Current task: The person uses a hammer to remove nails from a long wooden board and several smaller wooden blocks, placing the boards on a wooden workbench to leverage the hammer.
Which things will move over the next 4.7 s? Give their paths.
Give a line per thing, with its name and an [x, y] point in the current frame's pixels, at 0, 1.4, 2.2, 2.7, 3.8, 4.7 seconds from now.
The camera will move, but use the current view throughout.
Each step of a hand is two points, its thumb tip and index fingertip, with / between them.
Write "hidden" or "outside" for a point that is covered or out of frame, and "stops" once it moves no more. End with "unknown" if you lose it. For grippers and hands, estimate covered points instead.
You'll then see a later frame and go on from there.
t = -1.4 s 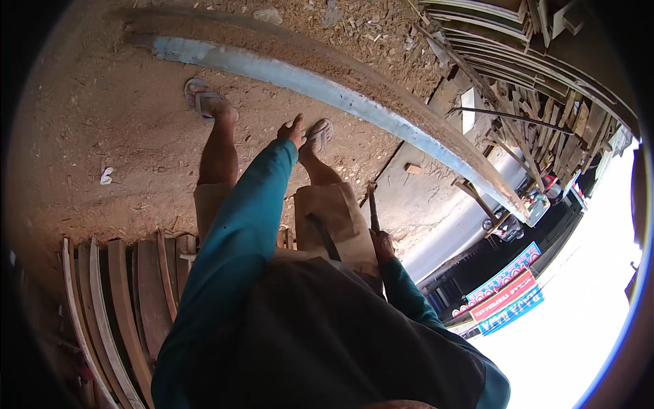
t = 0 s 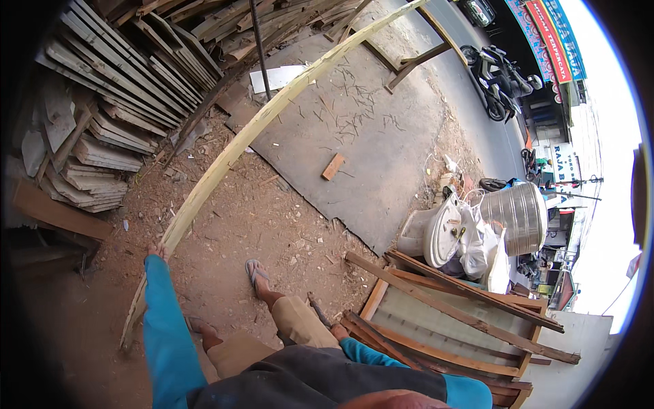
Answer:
long yellow painted board: [250, 131] [328, 47] [332, 46] [334, 44] [389, 4] [389, 4]
claw hammer: [322, 314] hidden [388, 167] hidden [374, 82] [368, 113]
left hand: [142, 245]/[152, 245] [202, 156]/[202, 162] [290, 100]/[287, 109] [275, 94]/[274, 102] [390, 180]/[391, 191] [332, 131]/[326, 136]
right hand: [324, 332]/[328, 333] [324, 223]/[327, 231] [389, 171]/[389, 179] [393, 128]/[394, 136] [377, 82]/[379, 86] [375, 112]/[375, 119]

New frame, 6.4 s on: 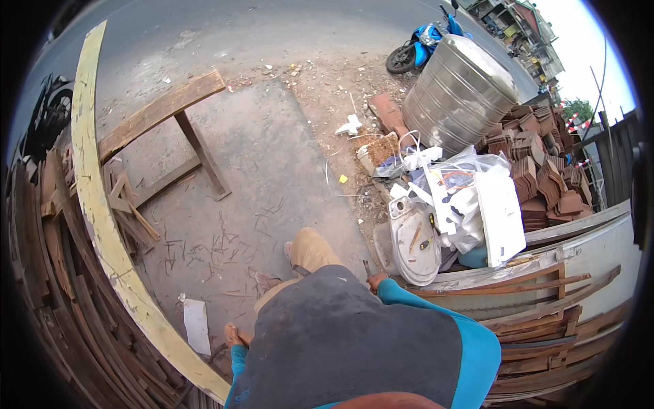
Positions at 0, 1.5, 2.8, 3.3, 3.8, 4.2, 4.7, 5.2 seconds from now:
claw hammer: [369, 274] hidden [255, 70] [279, 27] [271, 2] outside outside outside
small wooden block: hidden [260, 275] [190, 162] [219, 73] [194, 74] [185, 58] [177, 58] [180, 53]
left hand: [231, 323]/[239, 318] [231, 272]/[240, 272] [168, 157]/[186, 163] [212, 57]/[222, 65] [191, 59]/[196, 68] [182, 42]/[187, 50] [187, 44]/[187, 53] [193, 41]/[190, 50]
right hand: [370, 284]/[367, 282] [318, 163]/[318, 163] [263, 59]/[254, 66] [272, 30]/[277, 30] outside/[269, 6] outside outside outside

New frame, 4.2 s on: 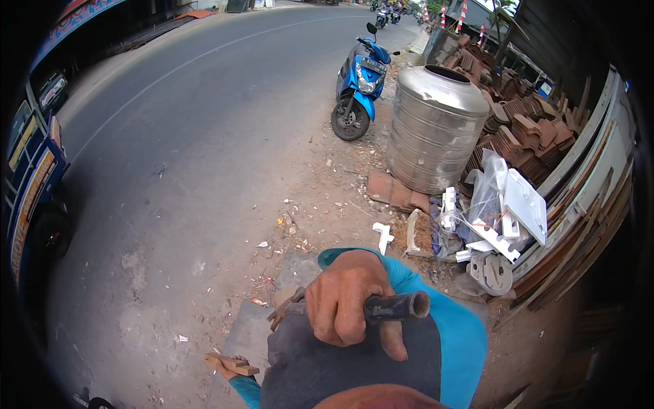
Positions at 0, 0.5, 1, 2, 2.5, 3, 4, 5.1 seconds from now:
claw hammer: [342, 305] [234, 247] [202, 224] [95, 317] hidden hidden hidden hidden
small wooden block: [235, 365] [215, 364] [200, 350] [184, 388] outside outside outside hidden
left hand: [211, 360]/[224, 356] [203, 344]/[214, 349] [196, 328]/[202, 335] [181, 381]/[183, 392] outside outside outside unknown
right hand: [400, 354]/[372, 333] [276, 327]/[285, 313] [219, 284]/[231, 280] [86, 313]/[93, 302] unknown

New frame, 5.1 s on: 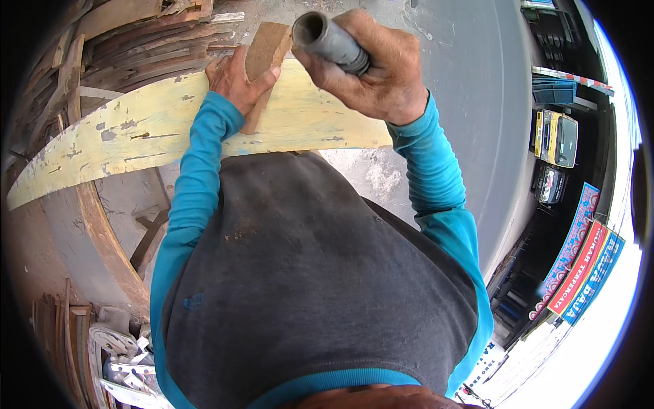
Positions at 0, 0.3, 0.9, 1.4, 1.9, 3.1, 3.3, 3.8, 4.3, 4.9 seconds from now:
claw hammer: [337, 49] [364, 139] [428, 72] [458, 96] [483, 106] [494, 100] [464, 92] [341, 38] [401, 13] [396, 103]
small wooden block: [263, 72] [260, 70] [261, 62] [238, 61] [311, 57] [312, 56] [302, 63] [306, 66] [308, 71] [323, 86]
left hand: [278, 74]/[245, 48] [275, 71]/[242, 49] [280, 67]/[245, 38] [263, 87]/[211, 72] [325, 94]/[291, 75] [332, 87]/[298, 86] [328, 91]/[292, 91] [324, 95]/[291, 96] [332, 94]/[302, 95] [366, 127]/[356, 122]
right hand: [307, 73]/[326, 52] [296, 184]/[313, 167] [415, 7]/[429, 23] [491, 27]/[468, 33] [555, 143]/[542, 119] [578, 94]/[553, 89] [574, 72]/[539, 64] unknown

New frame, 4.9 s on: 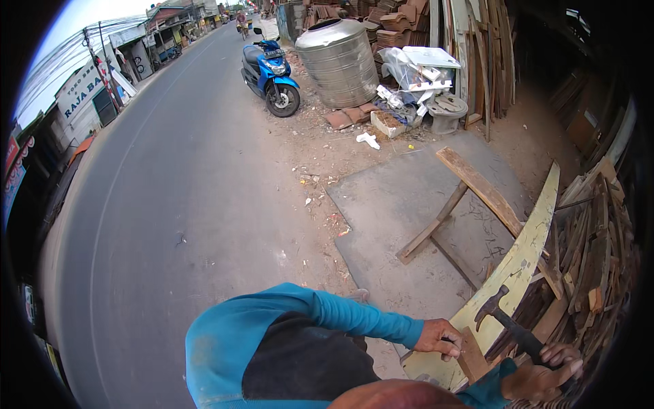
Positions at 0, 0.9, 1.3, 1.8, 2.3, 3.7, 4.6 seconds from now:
claw hammer: [523, 337] [520, 314] [521, 321] [533, 307] [537, 283] [566, 360] [562, 236]
small wooden block: [471, 356] [473, 352] [473, 352] [473, 352] [473, 352] [474, 345] [506, 278]
left hand: [454, 353]/[450, 354] [409, 256]/[408, 251] [523, 205]/[531, 193] [512, 126]/[531, 118] [509, 119]/[521, 111] [473, 321]/[486, 331] [495, 270]/[504, 266]
right hand: [571, 365]/[573, 349] [564, 319]/[549, 327] [562, 337]/[550, 344] [573, 314]/[560, 323] [569, 287]/[557, 296] [576, 378]/[565, 384] [582, 243]/[574, 249]

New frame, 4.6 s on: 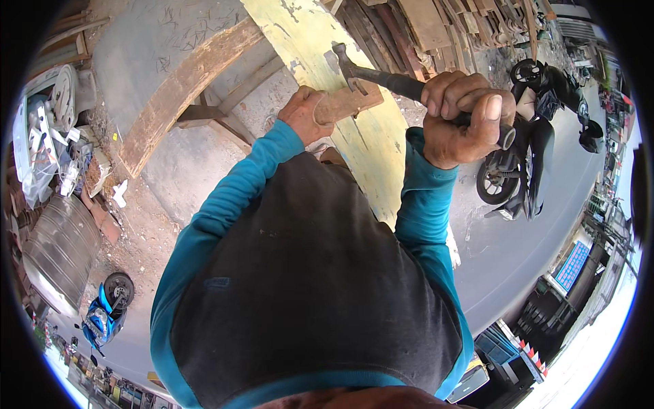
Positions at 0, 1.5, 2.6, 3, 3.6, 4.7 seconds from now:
claw hammer: [409, 88] [330, 9] [381, 59] [420, 11] [398, 25] [419, 41]
small wooden block: [347, 102] [346, 95] [335, 103] [334, 91] [297, 64] [296, 60]
left hand: [329, 125]/[325, 95] [333, 121]/[323, 92] [264, 45]/[233, 24] [321, 115]/[300, 74] [289, 95]/[274, 72] [313, 89]/[285, 77]
right hand: [495, 103]/[473, 109] outside outside outside/[503, 8] [470, 12]/[454, 25] [503, 18]/[486, 27]

